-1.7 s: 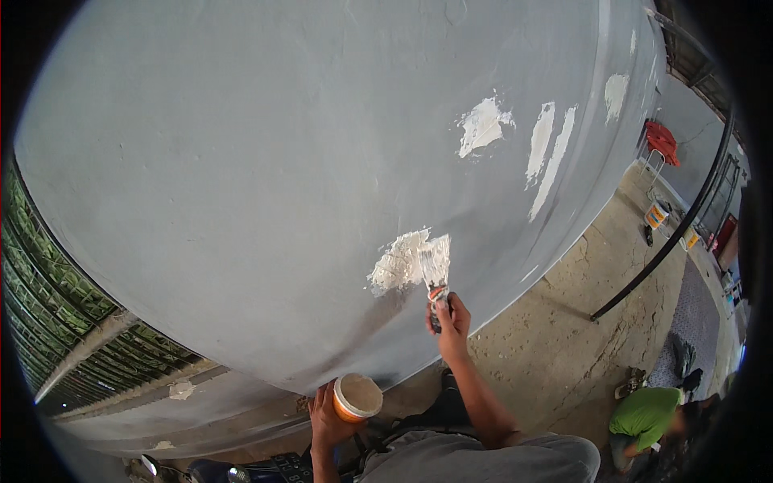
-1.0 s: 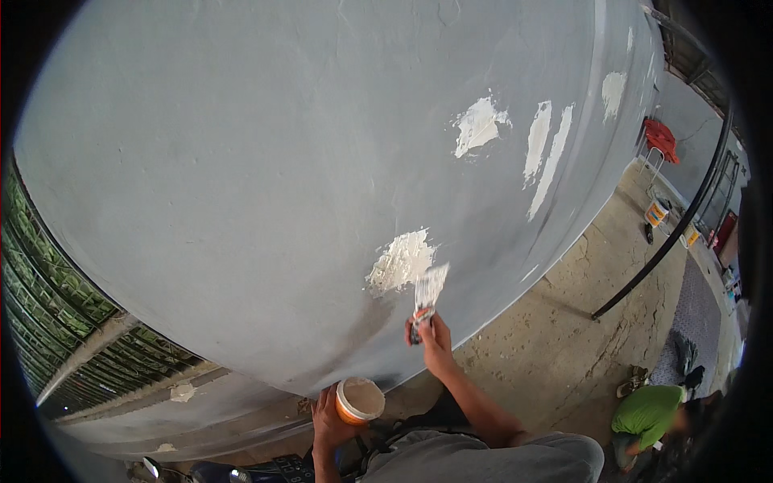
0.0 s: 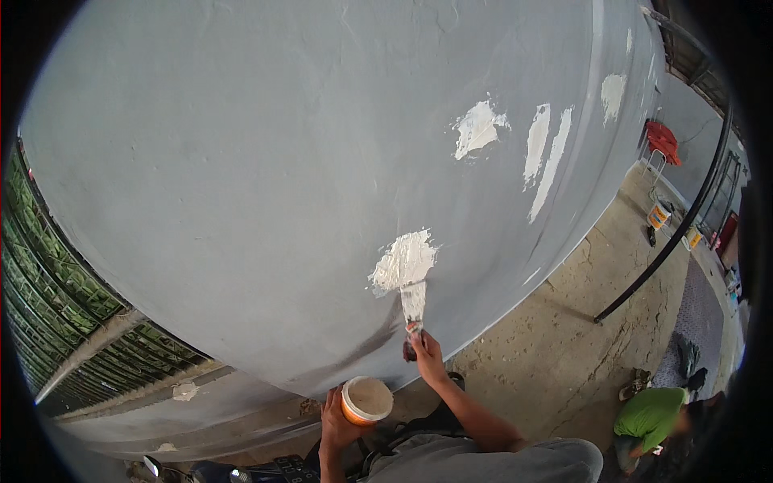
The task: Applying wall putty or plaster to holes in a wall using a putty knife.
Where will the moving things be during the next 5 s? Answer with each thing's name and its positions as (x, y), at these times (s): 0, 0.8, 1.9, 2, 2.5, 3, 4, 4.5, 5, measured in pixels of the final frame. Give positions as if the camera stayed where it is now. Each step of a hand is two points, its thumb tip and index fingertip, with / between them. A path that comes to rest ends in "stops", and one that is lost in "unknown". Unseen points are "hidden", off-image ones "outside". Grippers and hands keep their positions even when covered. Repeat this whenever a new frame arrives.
putty knife with black and orange handle: (413, 316) (440, 235) (497, 261) (459, 279) (450, 314) (413, 290) (400, 356) (385, 344) (423, 365)
left hand: (377, 424)/(350, 385) (386, 424)/(361, 386) (380, 430)/(351, 394) (379, 432)/(352, 395) (387, 428)/(360, 390) (383, 432)/(353, 396) (381, 432)/(344, 396) (377, 433)/(344, 400) (364, 412)/(321, 385)
right hand: (414, 335)/(406, 341) (462, 234)/(480, 206) (511, 272)/(523, 266) (473, 289)/(486, 279) (459, 328)/(464, 328) (421, 309)/(415, 307) (415, 375)/(420, 385) (393, 363)/(396, 365) (452, 369)/(445, 357)

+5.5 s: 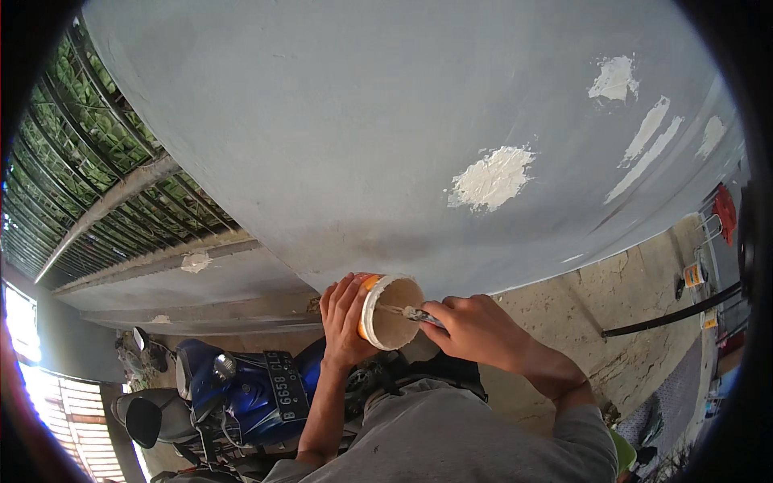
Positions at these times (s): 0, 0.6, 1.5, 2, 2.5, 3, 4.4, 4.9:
putty knife with black and orange handle: (411, 314) (398, 315) (447, 270) (454, 239) (458, 248) (451, 243) (449, 232) (445, 232)
small orange and white putty tub: (386, 312) (369, 309) (359, 308) (352, 316) (354, 312) (353, 312) (361, 312) (359, 315)
left hand: (398, 327)/(367, 285) (387, 322)/(342, 286) (378, 331)/(336, 293) (372, 341)/(330, 298) (372, 337)/(333, 296) (372, 337)/(334, 297) (378, 335)/(343, 296) (377, 337)/(343, 300)
right hand: (427, 326)/(439, 319) (416, 325)/(419, 311) (454, 294)/(461, 278) (455, 264)/(468, 249) (456, 273)/(471, 260) (449, 268)/(466, 254) (449, 258)/(465, 243) (447, 258)/(461, 242)

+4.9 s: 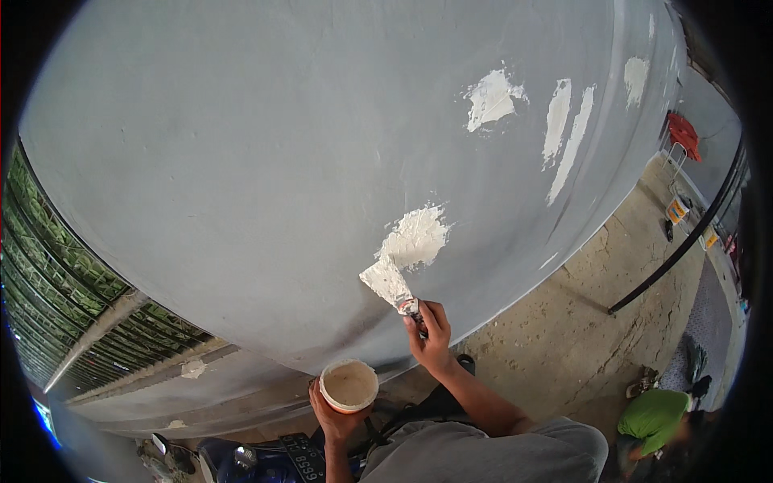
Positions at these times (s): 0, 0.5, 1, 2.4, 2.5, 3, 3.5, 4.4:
putty knife with black and orange handle: (397, 295) (420, 315) (401, 296) (410, 274) (408, 276) (415, 322) (429, 264) (443, 260)
right hand: (407, 317)/(415, 299) (421, 335)/(431, 318) (408, 315)/(399, 323) (415, 318)/(431, 297) (411, 315)/(426, 296) (418, 350)/(428, 334) (428, 306)/(444, 283) (442, 299)/(456, 280)

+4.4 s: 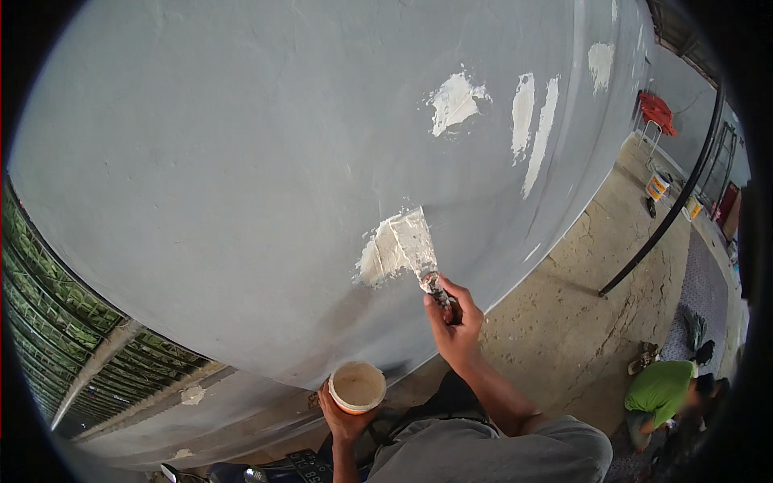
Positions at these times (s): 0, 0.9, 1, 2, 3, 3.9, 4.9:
putty knife with black and orange handle: (424, 263) (433, 298) (431, 305) (412, 337) (425, 332) (407, 330) (458, 349)
small orange and white putty tub: (356, 388) (359, 389) (359, 389) (354, 393) (354, 395) (351, 392) (394, 369)
left hand: (379, 404)/(335, 378) (381, 405)/(338, 379) (380, 406)/(338, 380) (376, 407)/(331, 383) (375, 409)/(331, 385) (372, 408)/(328, 383) (409, 389)/(374, 352)
right hand: (427, 300)/(439, 281) (437, 327)/(446, 311) (436, 334)/(444, 318) (421, 362)/(427, 344) (430, 359)/(439, 342) (417, 361)/(425, 341) (482, 361)/(457, 368)

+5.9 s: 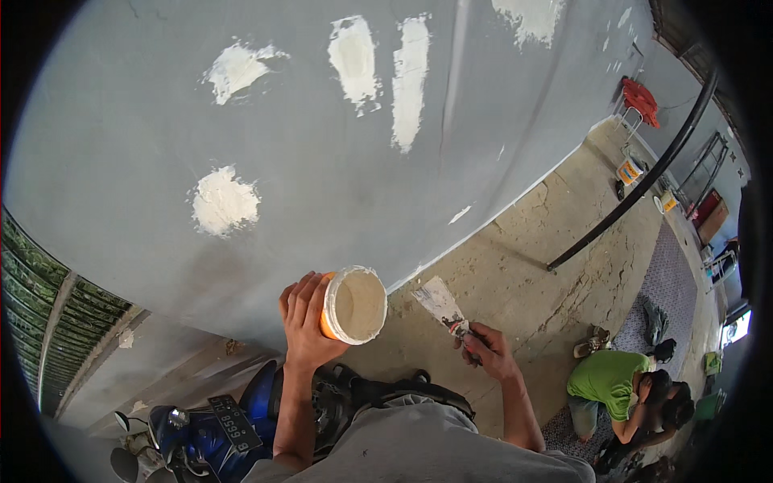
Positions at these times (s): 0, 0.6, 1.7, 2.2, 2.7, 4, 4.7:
putty knife with black and orange handle: (449, 316) (453, 311) (447, 310) (490, 268) (515, 223) (574, 230) (558, 217)
small orange and white putty tub: (351, 305) (385, 310) (388, 320) (429, 243) (456, 202) (551, 237) (561, 225)
left hand: (357, 321)/(328, 280) (378, 328)/(378, 284) (395, 337)/(375, 300) (440, 267)/(430, 226) (458, 225)/(452, 179) (554, 256)/(542, 216) (562, 255)/(554, 215)
right hand: (465, 336)/(457, 336) (473, 324)/(472, 307) (463, 323)/(447, 329) (485, 285)/(475, 288) (507, 232)/(501, 239) (570, 237)/(567, 241) (563, 211)/(558, 218)

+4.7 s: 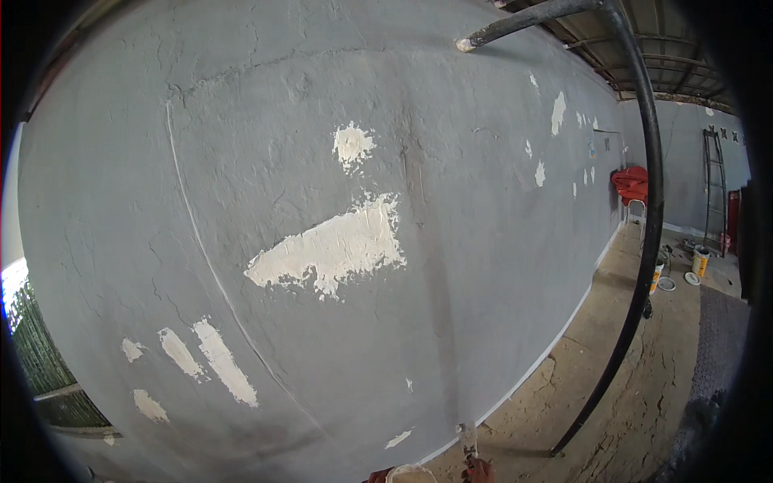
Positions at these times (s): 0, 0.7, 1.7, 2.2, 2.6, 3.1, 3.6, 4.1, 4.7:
putty knife with black and orange handle: (469, 447) (405, 211) (363, 169) (367, 166) (382, 175) (382, 187) (373, 152) (375, 149) (389, 183)
left hand: outside/(391, 468) (401, 464)/(380, 429) (391, 409)/(368, 383) (400, 422)/(374, 401) unknown
right hand: (477, 438)/(469, 447) (418, 225)/(407, 237) (375, 191)/(377, 178) (379, 186)/(379, 172) (393, 197)/(393, 183) (397, 205)/(394, 190) (388, 167)/(384, 157) (392, 162)/(388, 151) (405, 197)/(402, 186)

